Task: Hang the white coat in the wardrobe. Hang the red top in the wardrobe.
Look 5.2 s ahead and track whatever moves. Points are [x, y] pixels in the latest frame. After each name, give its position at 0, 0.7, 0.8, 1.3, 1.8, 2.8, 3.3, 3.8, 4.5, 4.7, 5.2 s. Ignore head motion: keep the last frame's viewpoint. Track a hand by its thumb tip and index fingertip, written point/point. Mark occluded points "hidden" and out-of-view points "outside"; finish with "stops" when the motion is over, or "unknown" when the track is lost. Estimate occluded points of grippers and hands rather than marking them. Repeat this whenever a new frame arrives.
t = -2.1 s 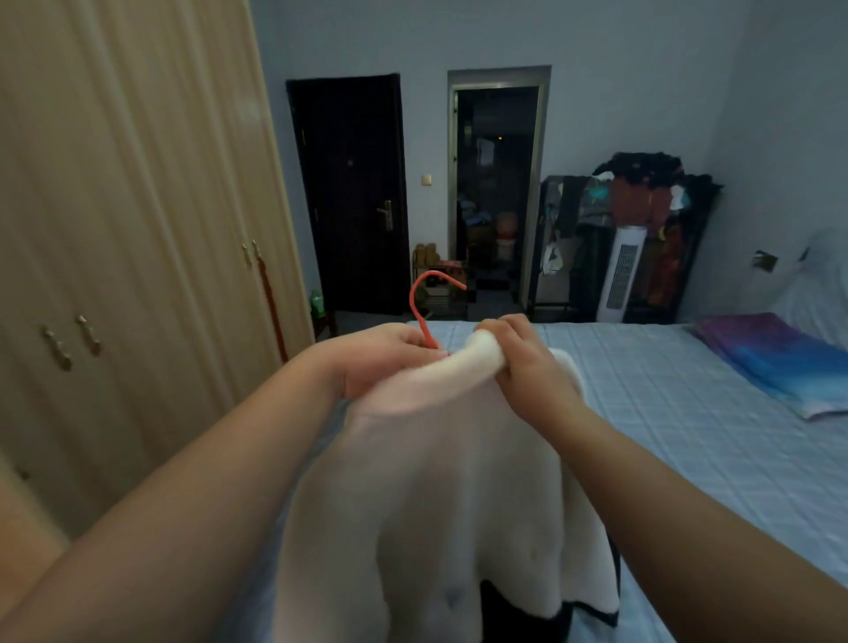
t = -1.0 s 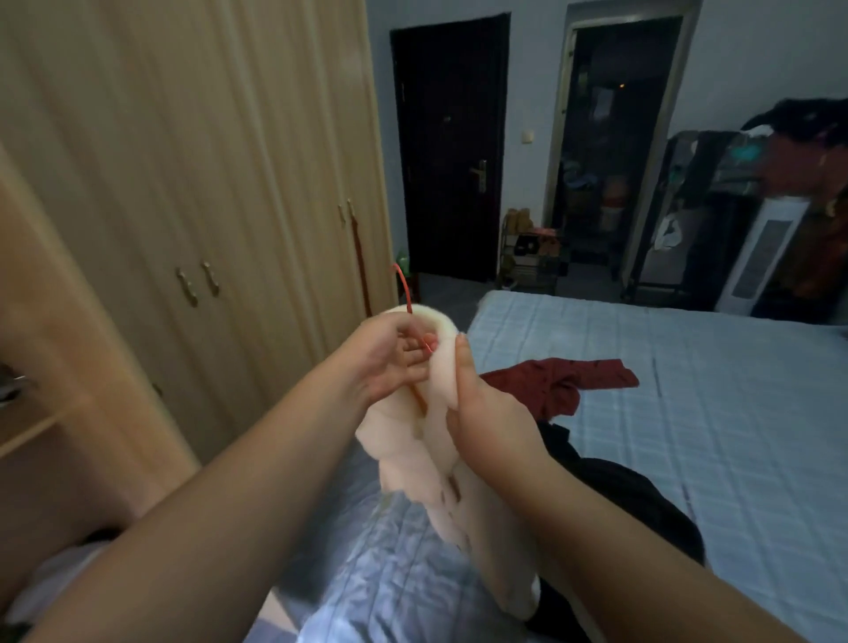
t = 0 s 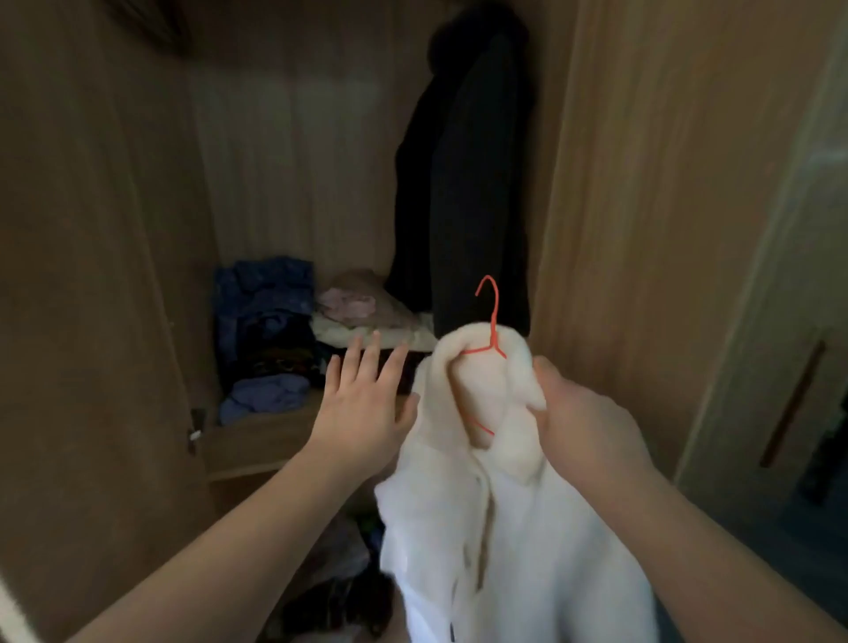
white coat on red hanger: [504, 524] [440, 257] [439, 227] [424, 160] [421, 111] [425, 132] [423, 155] [428, 185] stops
left hand: [414, 389]/[400, 339] [375, 154]/[361, 108] [383, 134]/[368, 89] [376, 63]/[369, 19] [379, 48]/[373, 10] [384, 77]/[380, 37] [407, 129]/[404, 86] [432, 289]/[426, 246] outside outside outside
right hand: [544, 402]/[530, 362] [471, 152]/[471, 118] [474, 129]/[471, 93] [457, 71]/[446, 32] [458, 21]/outside [421, 38]/[427, 23] [435, 133]/[435, 90] [477, 302]/[478, 258] outside outside outside

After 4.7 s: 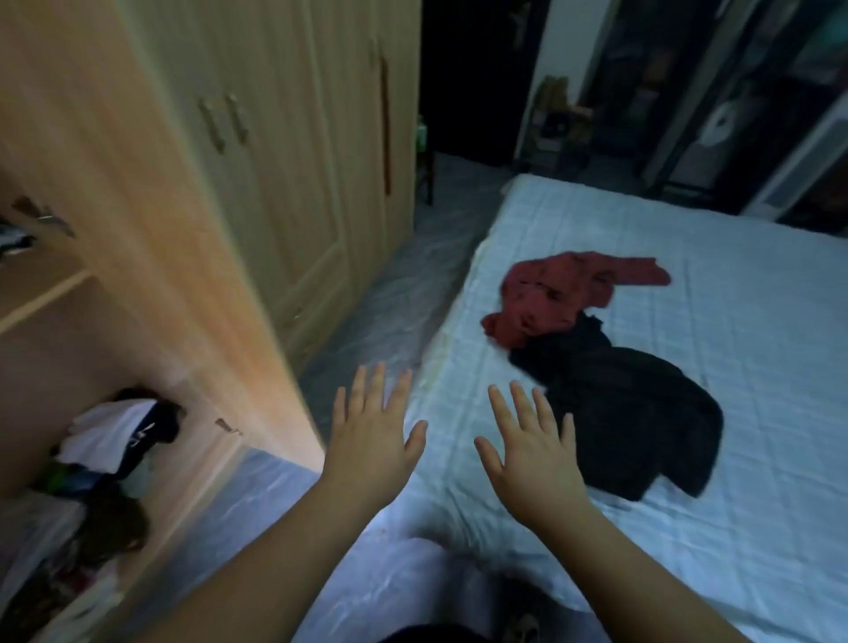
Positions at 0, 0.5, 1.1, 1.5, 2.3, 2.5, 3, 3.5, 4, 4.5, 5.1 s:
red patterned top on purple hanger: [556, 292] [556, 292] [556, 292] [556, 292] [556, 289] [560, 284] [577, 266] [610, 304] [671, 298] [602, 318] outside
left hand: [423, 419]/[405, 370] [601, 338]/[572, 309] [550, 292]/[538, 273] [534, 309]/[524, 303] [556, 306]/[550, 305] [557, 300]/[553, 295] [591, 271]/[586, 275] [587, 304]/[588, 278] [633, 240]/[624, 186] [537, 202]/[529, 25] unknown
right hand: [483, 437]/[496, 383] [639, 354]/[649, 321] [579, 300]/[588, 282] [548, 314]/[552, 301] [556, 316]/[557, 311] [557, 305]/[556, 307] [583, 297]/[586, 284] [652, 294]/[654, 281] [742, 217]/[730, 194] [741, 128]/[704, 67] unknown

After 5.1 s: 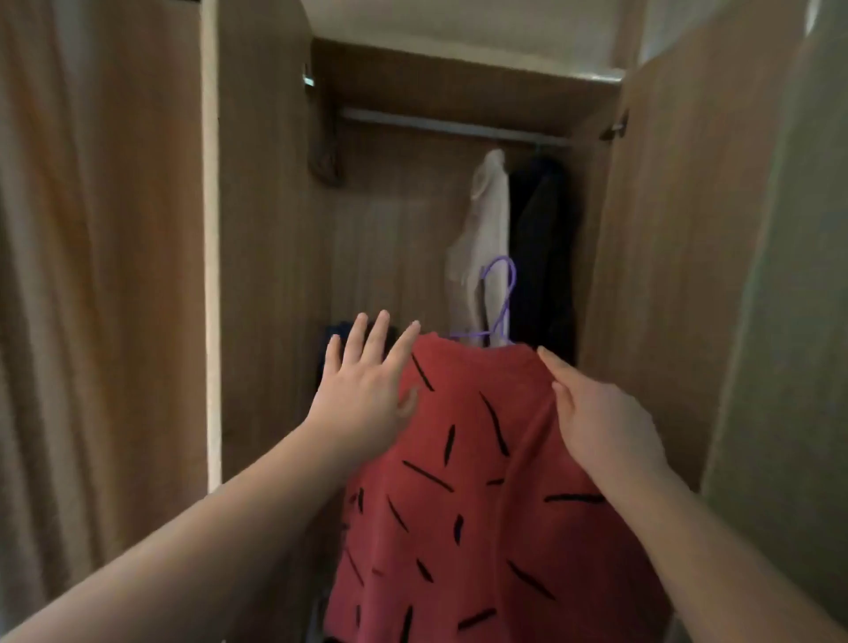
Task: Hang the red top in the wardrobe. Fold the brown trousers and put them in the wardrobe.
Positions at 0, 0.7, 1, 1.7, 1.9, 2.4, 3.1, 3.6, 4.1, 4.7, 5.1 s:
red patterned top on purple hanger: [484, 497] [451, 332] [463, 275] [461, 221] [459, 220] [459, 242] [457, 264] [457, 264] [457, 264] hidden hidden
left hand: [417, 380]/[412, 315] [415, 263]/[410, 229] [431, 216]/[430, 184] [427, 181]/[425, 156] [426, 180]/[426, 155] [432, 196]/[432, 170] [453, 277]/[451, 248] [464, 396]/[460, 363] outside unknown
right hand: [556, 377]/[539, 338] [489, 246]/[479, 231] [496, 206]/[485, 186] [477, 166]/[471, 155] [467, 176]/[466, 158] [462, 172]/[459, 158] [468, 292]/[475, 264] [498, 396]/[510, 376] outside unknown

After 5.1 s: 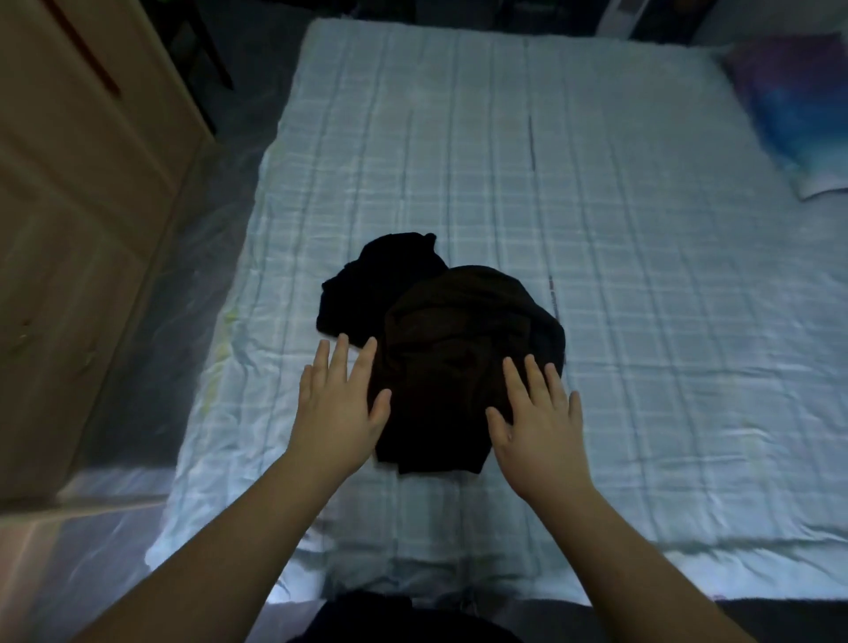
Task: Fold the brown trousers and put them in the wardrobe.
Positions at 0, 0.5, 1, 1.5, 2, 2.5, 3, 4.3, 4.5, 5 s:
dark brown trousers: [464, 365] [464, 365] [464, 358] [468, 359] [475, 358] [498, 362] [569, 344] [720, 324] [713, 316] [749, 312]
left hand: [385, 385]/[367, 340] [453, 363]/[442, 323] [491, 386]/[481, 341] [480, 417]/[474, 368] [449, 384]/[463, 365] [520, 282]/[531, 283] [695, 261]/[635, 172] outside outside [822, 168]/[819, 148]
right hand: [492, 405]/[512, 357] [498, 382]/[534, 347] [529, 389]/[538, 353] [549, 399]/[549, 366] [500, 434]/[508, 392] [518, 387]/[583, 311] [721, 280]/[728, 237] outside outside outside

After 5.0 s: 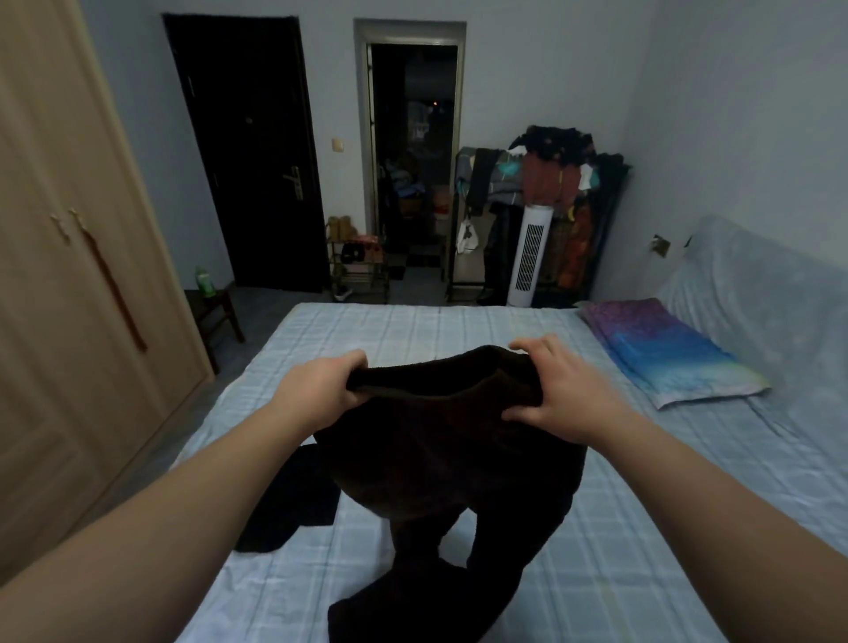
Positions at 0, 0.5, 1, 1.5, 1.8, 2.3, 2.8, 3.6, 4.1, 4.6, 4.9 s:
dark brown trousers: [450, 484] [470, 469] [486, 484] [379, 549] outside [385, 570] [420, 453] [407, 505] outside outside [345, 627]
left hand: [372, 388]/[361, 379] [378, 355]/[389, 337] [365, 350]/[357, 273] [78, 82]/[75, 121] unknown
right hand: [502, 411]/[511, 347] [580, 331]/[561, 313] [590, 312]/[598, 303] [789, 138]/[792, 115] unknown

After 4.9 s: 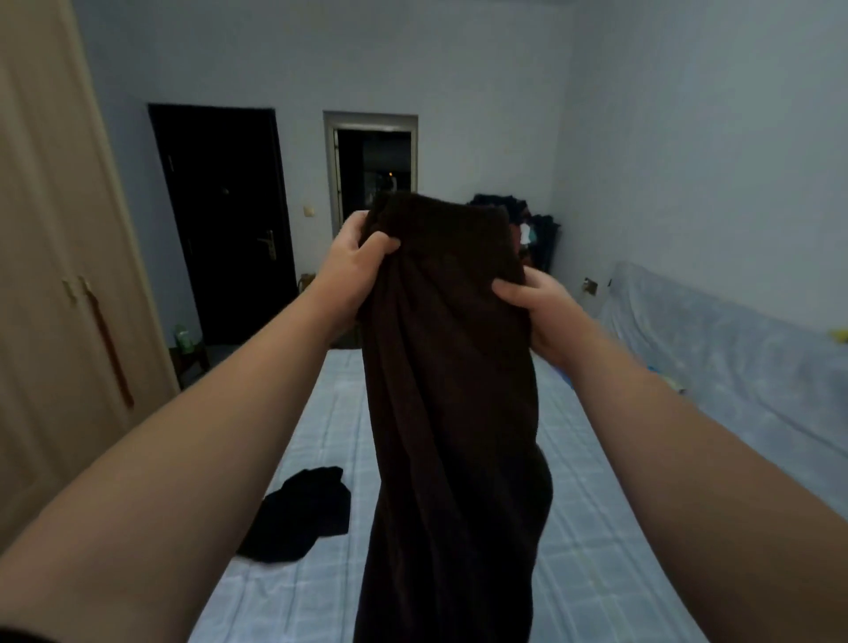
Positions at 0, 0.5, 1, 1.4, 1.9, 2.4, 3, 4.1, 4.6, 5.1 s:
dark brown trousers: [453, 424] [443, 384] [426, 349] [417, 367] [423, 381] [409, 451] [410, 483] [409, 565] [408, 573] [392, 597]
left hand: [393, 240]/[398, 220] [358, 156]/[359, 149] [326, 95]/[338, 92] [310, 116]/[325, 120] [293, 139]/[310, 152] [357, 317]/[361, 324] [374, 398]/[369, 395] outside outside outside
right hand: [487, 288]/[482, 274] [482, 189]/[501, 168] [489, 128]/[482, 131] [493, 141]/[489, 151] [487, 145]/[485, 161] [435, 321]/[435, 324] [423, 400]/[431, 401] outside outside outside

